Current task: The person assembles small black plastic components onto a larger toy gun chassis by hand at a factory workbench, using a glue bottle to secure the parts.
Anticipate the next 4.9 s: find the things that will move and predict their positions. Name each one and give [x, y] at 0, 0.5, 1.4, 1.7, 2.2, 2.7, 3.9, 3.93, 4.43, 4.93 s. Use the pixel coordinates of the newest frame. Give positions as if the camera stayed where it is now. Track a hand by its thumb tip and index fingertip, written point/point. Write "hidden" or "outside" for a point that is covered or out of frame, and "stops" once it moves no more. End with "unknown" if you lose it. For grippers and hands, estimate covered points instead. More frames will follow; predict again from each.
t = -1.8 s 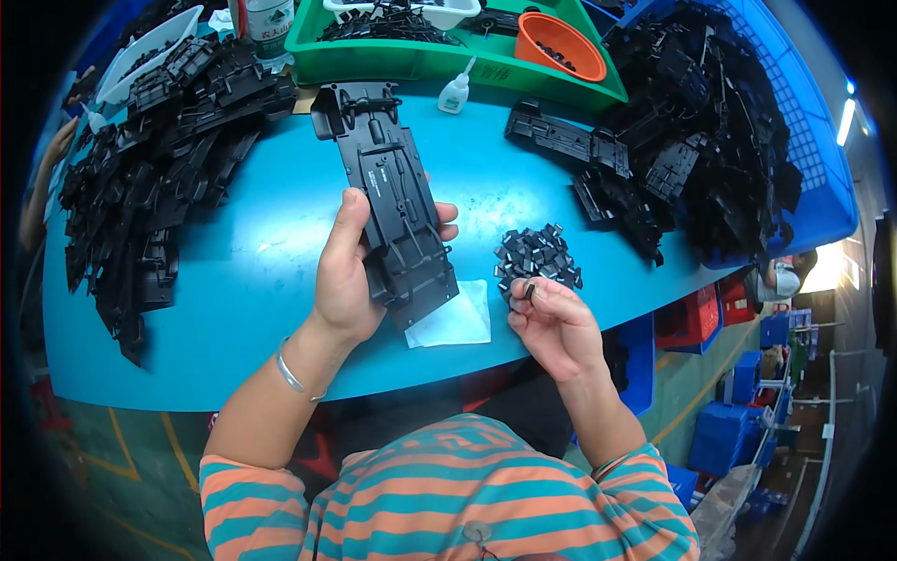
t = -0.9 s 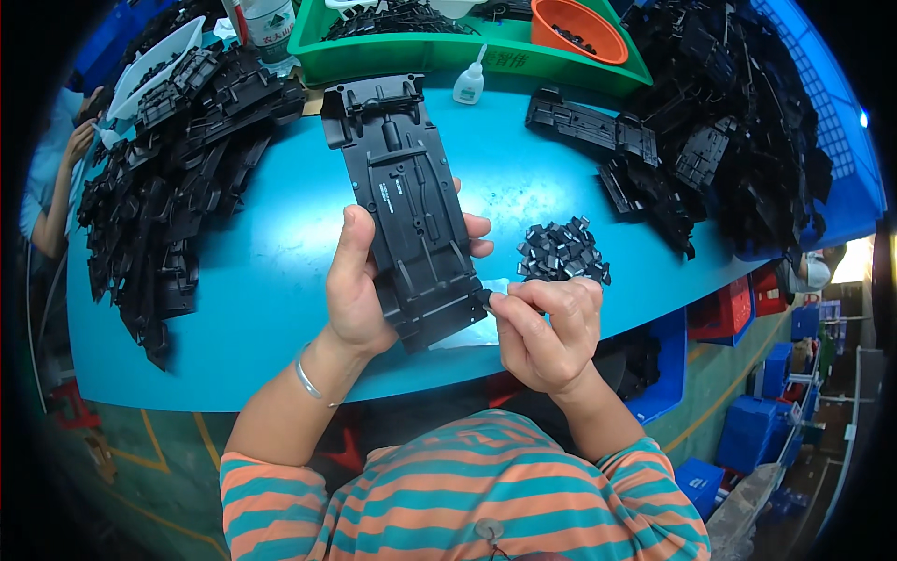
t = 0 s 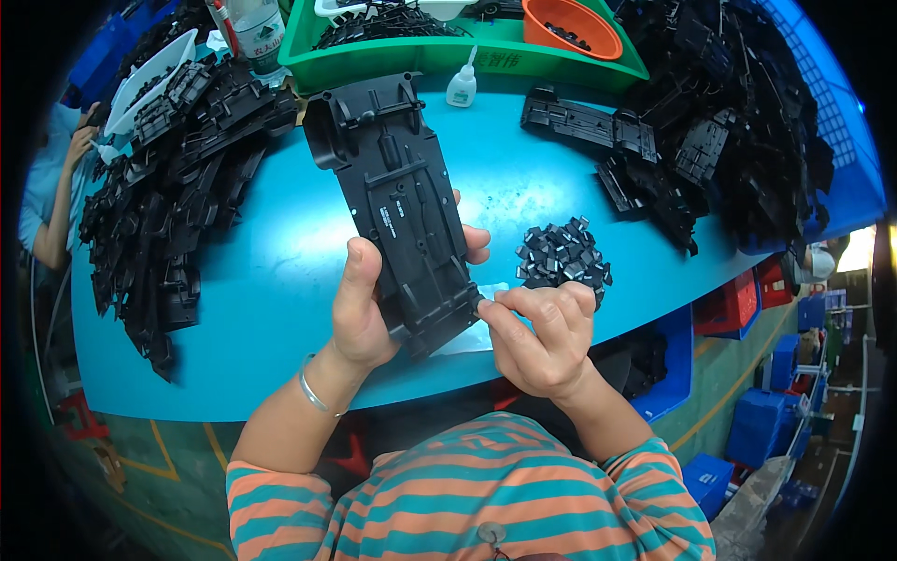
black plastic toy chassis: [401, 215] [401, 211] [396, 207] [202, 156] hidden hidden hidden hidden hidden hidden
black plastic toy chassis: [659, 201] [659, 201] [659, 201] [659, 201] [668, 192] [606, 173] [402, 212] stops
left hand: [343, 228]/[453, 196] [343, 233]/[446, 194] [387, 243]/[437, 181] [191, 152]/[225, 122] [73, 187]/[67, 188] [591, 277]/[543, 140] [344, 184]/[437, 177] [344, 184]/[437, 176] [348, 188]/[438, 177] [345, 187]/[435, 166]
right hand: [504, 315]/[492, 302] [502, 313]/[488, 302] [519, 311]/[514, 298] [597, 304]/[601, 289] [654, 217]/[665, 195] [627, 220]/[627, 198] [515, 330]/[514, 328] stops

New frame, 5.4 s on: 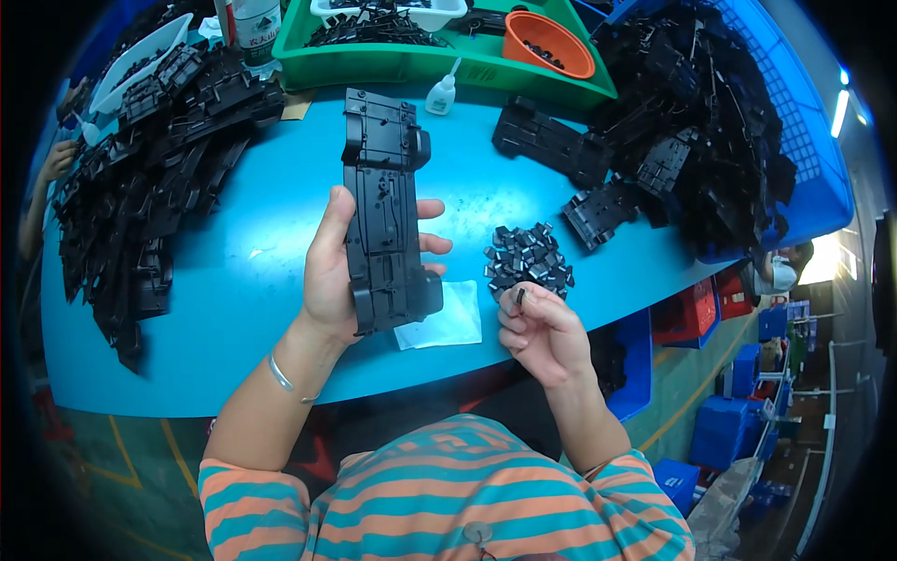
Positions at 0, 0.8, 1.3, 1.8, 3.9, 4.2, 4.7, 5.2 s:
black plastic toy chassis: [385, 213] [381, 211] [397, 219] [408, 255] [393, 220] [397, 219] [390, 208] [378, 195]
small black plastic clip: [520, 297] [506, 304] [521, 261] [520, 212] [430, 349] [428, 350] [423, 344] hidden
left hand: [332, 184]/[418, 185] [332, 180]/[414, 183] [400, 199]/[399, 182] [428, 253]/[433, 228] [390, 211]/[466, 226] [396, 219]/[467, 229] [379, 217]/[440, 218] [349, 189]/[417, 193]
right hand: [528, 296]/[521, 302] [511, 303]/[514, 299] [525, 262]/[525, 257] [531, 209]/[529, 213] [451, 340]/[440, 342] [448, 341]/[438, 343] [454, 332]/[445, 322] [507, 231]/[506, 223]

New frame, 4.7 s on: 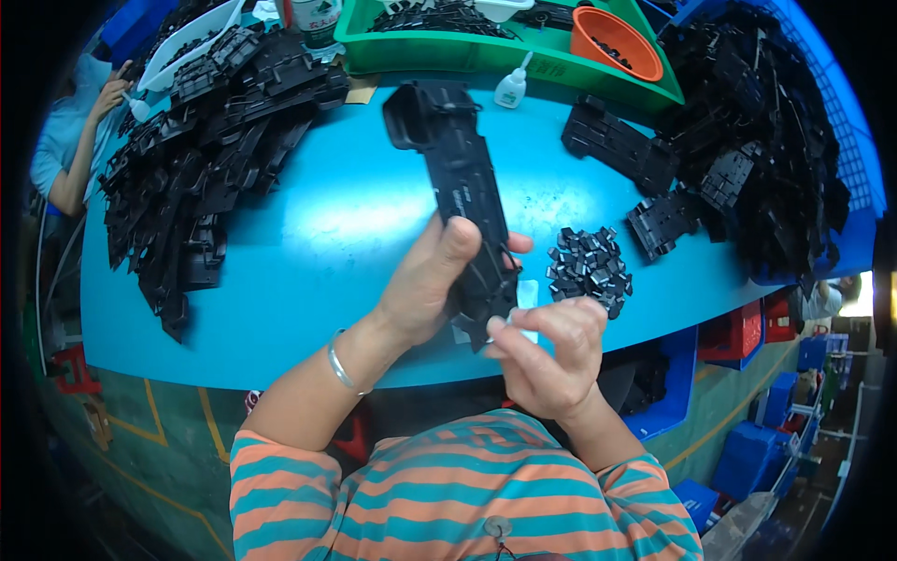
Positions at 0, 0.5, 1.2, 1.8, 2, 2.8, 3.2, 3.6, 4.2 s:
black plastic toy chassis: [464, 208] [447, 192] [449, 195] [451, 191] [453, 189] [456, 191] [457, 192] [457, 204] [461, 204]
small black plastic clip: hidden hidden [578, 253] [541, 325] [539, 325] [520, 329] [520, 328] [571, 304] [573, 301]
left hand: [448, 212]/[506, 215] [418, 180]/[484, 188] [423, 183]/[488, 195] stops
right hand: [510, 332]/[504, 323] [570, 232]/[570, 224] [587, 254]/[580, 251] [552, 330]/[550, 321] [551, 328]/[548, 318] [541, 335]/[533, 324] [538, 329]/[537, 326] [577, 303]/[572, 302] [580, 305]/[576, 303]

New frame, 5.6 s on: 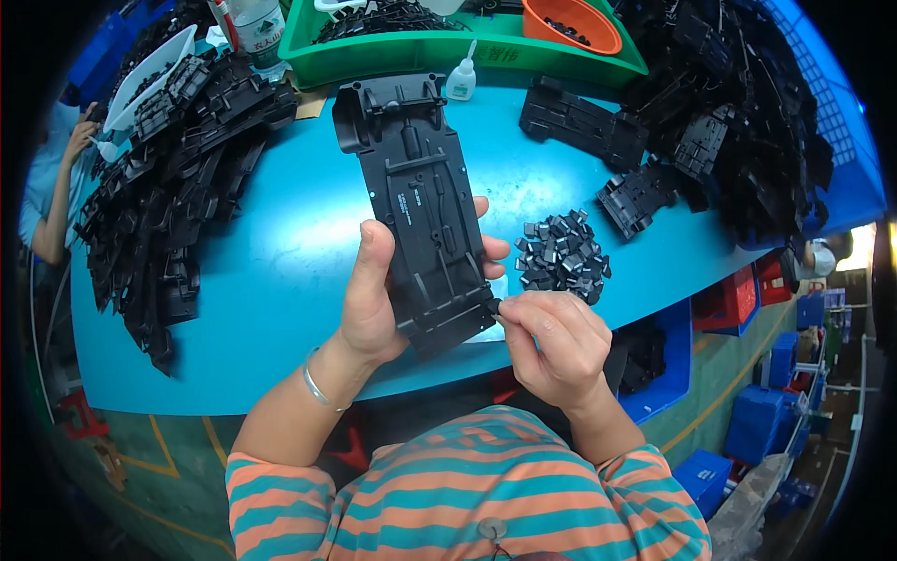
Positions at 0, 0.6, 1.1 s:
left hand: [355, 209]/[478, 203] [371, 236]/[479, 209] [362, 228]/[481, 208]

